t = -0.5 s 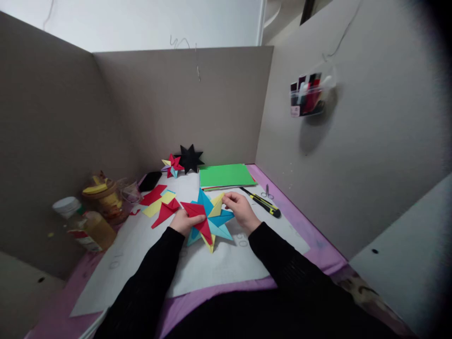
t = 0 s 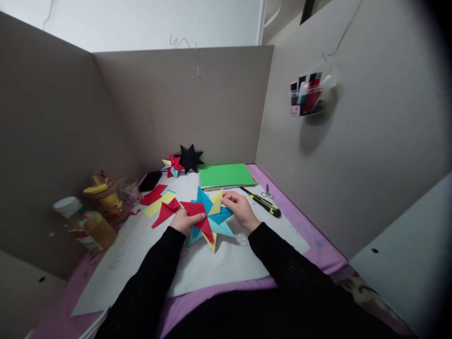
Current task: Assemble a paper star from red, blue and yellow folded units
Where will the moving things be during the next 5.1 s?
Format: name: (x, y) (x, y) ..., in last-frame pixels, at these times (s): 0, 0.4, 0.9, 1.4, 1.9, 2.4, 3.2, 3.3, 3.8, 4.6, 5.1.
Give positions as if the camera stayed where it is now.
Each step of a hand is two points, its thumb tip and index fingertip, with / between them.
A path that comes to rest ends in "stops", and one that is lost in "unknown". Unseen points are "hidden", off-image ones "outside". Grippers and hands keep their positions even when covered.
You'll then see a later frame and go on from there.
partly assembled multicolor paper star: (209, 218) (209, 218) (201, 214) (204, 221) (204, 222) (206, 211) (210, 200) (208, 201) (212, 195) (218, 190) (219, 189)
red folded paper unit: (166, 211) (166, 211) (166, 211) (166, 211) (166, 211) (166, 211) (166, 211) (166, 211) (166, 211) (174, 213) (170, 194)
left hand: (206, 214)/(205, 211) (208, 216)/(206, 213) (199, 212)/(198, 210) (204, 222)/(202, 217) (203, 216)/(199, 208) (194, 213)/(191, 200) (201, 209)/(195, 200) (203, 209)/(196, 201) (198, 217)/(191, 196) (178, 214)/(173, 207) (172, 190)/(170, 187)
right hand: (222, 199)/(223, 203) (225, 196)/(225, 200) (228, 203)/(218, 205) (219, 234)/(206, 223) (217, 234)/(203, 221) (217, 225)/(207, 210) (217, 218)/(210, 200) (216, 219)/(208, 201) (220, 213)/(214, 196) (224, 207)/(219, 191) (223, 207)/(219, 190)

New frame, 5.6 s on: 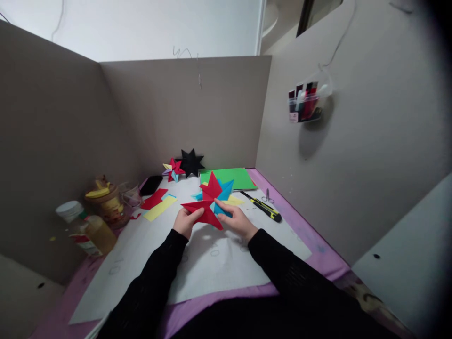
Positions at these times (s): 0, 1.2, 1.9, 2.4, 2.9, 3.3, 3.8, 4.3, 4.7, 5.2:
partly assembled multicolor paper star: (215, 196) (213, 201) (211, 205) (211, 208) (211, 207) (212, 206) (211, 207) (210, 208) (209, 211) (208, 214)
red folded paper unit: (203, 212) (195, 209) (193, 208) (198, 214) (200, 214) (201, 212) (200, 213) (199, 214) (199, 217) (198, 219)
left hand: (204, 208)/(204, 206) (190, 203)/(189, 205) (187, 203)/(185, 203) (195, 207)/(189, 209) (194, 205)/(187, 210) (194, 205)/(188, 209) (194, 205)/(188, 210) (193, 206)/(189, 210) (198, 209)/(191, 208) (200, 208)/(190, 207)
right hand: (217, 215)/(214, 199) (217, 222)/(212, 203) (217, 226)/(210, 208) (219, 224)/(210, 211) (224, 218)/(209, 211) (231, 212)/(210, 207) (229, 213)/(209, 209) (227, 218)/(208, 210) (226, 223)/(206, 213) (221, 226)/(205, 219)

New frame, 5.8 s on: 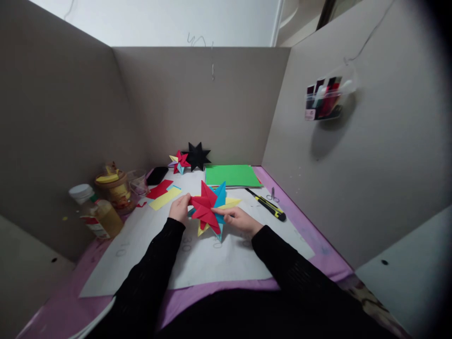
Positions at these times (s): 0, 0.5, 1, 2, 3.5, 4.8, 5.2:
left hand: (191, 193)/(192, 200) (203, 200)/(201, 200) (200, 200)/(188, 197) (200, 198)/(193, 206) (205, 201)/(192, 196) (197, 197)/(184, 185) (197, 198)/(186, 187)

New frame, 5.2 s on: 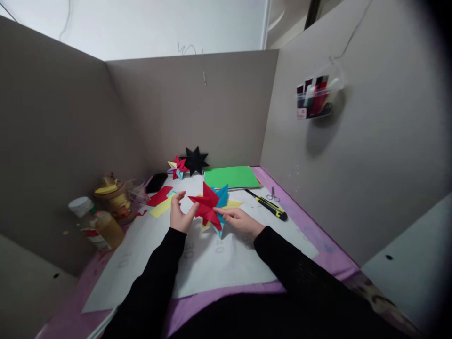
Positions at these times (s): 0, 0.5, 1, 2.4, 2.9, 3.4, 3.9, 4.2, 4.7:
left hand: (196, 203)/(185, 193) (195, 204)/(196, 203) (198, 208)/(200, 208) (202, 209)/(201, 205) (198, 205)/(194, 202) (197, 203)/(191, 202) (195, 203)/(197, 202) stops

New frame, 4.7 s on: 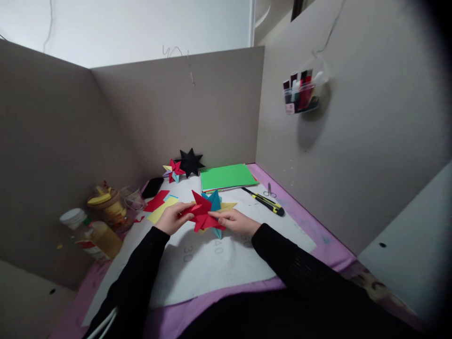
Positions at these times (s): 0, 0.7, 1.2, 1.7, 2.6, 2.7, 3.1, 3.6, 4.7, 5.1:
red folded paper unit: (201, 218) (197, 220) (194, 221) (197, 221) (197, 221) (196, 219) (196, 223) (192, 225) (198, 216) (200, 214)
left hand: (193, 215)/(196, 205) (187, 208)/(187, 211) (184, 206)/(183, 212) (191, 210)/(189, 210) (190, 212)/(189, 209) (192, 214)/(190, 210) (195, 215)/(196, 211) (191, 208)/(192, 209) (190, 207)/(185, 205) (191, 202)/(187, 201)

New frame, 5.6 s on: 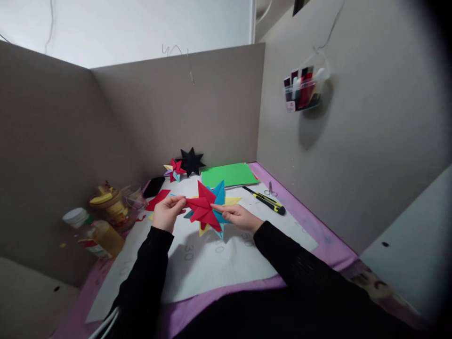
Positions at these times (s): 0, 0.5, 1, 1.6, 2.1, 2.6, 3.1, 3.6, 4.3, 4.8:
left hand: (187, 200)/(184, 199) (189, 201)/(184, 200) (197, 204)/(189, 203) (201, 206)/(190, 199) (203, 206)/(187, 194) (189, 202)/(187, 206) (192, 204)/(186, 212) (192, 204)/(188, 210) (197, 207)/(192, 204) (199, 209)/(195, 208)

